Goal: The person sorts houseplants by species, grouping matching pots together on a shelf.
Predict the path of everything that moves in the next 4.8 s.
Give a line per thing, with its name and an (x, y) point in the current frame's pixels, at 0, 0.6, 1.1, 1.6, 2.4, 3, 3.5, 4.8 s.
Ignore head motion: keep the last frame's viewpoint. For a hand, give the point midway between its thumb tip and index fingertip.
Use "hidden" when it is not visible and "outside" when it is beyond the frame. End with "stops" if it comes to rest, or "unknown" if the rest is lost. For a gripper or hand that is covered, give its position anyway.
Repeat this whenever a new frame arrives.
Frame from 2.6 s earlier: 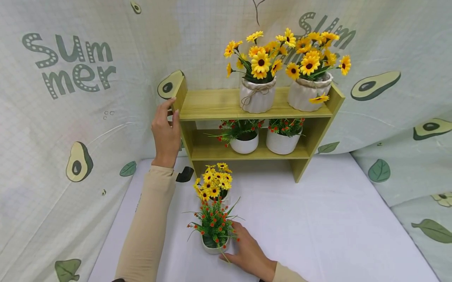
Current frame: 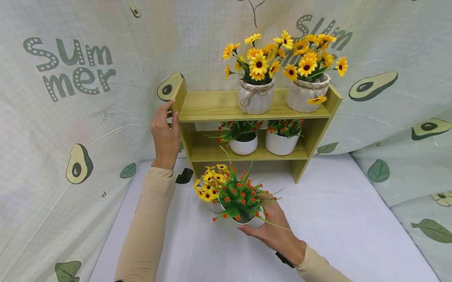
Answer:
orange-flowered plant in smooth white pot: (244, 205) (223, 171) (213, 156) (210, 148) (207, 141) stops
right hand: (243, 211) (225, 183) (218, 175) (214, 163) (210, 147) (210, 146) (231, 168) (216, 196)

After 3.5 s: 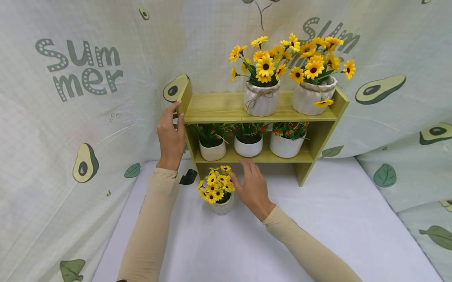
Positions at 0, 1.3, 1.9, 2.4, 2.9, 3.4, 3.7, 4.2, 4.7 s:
yellow daisies in ribbed white pot: (218, 191) (219, 190) (223, 195) (234, 191) (229, 178) (216, 150) (210, 114) (203, 89) (202, 83)
right hand: (235, 169) (220, 198) (226, 206) (236, 199) (234, 186) (224, 156) (217, 127) (208, 98) (205, 89)

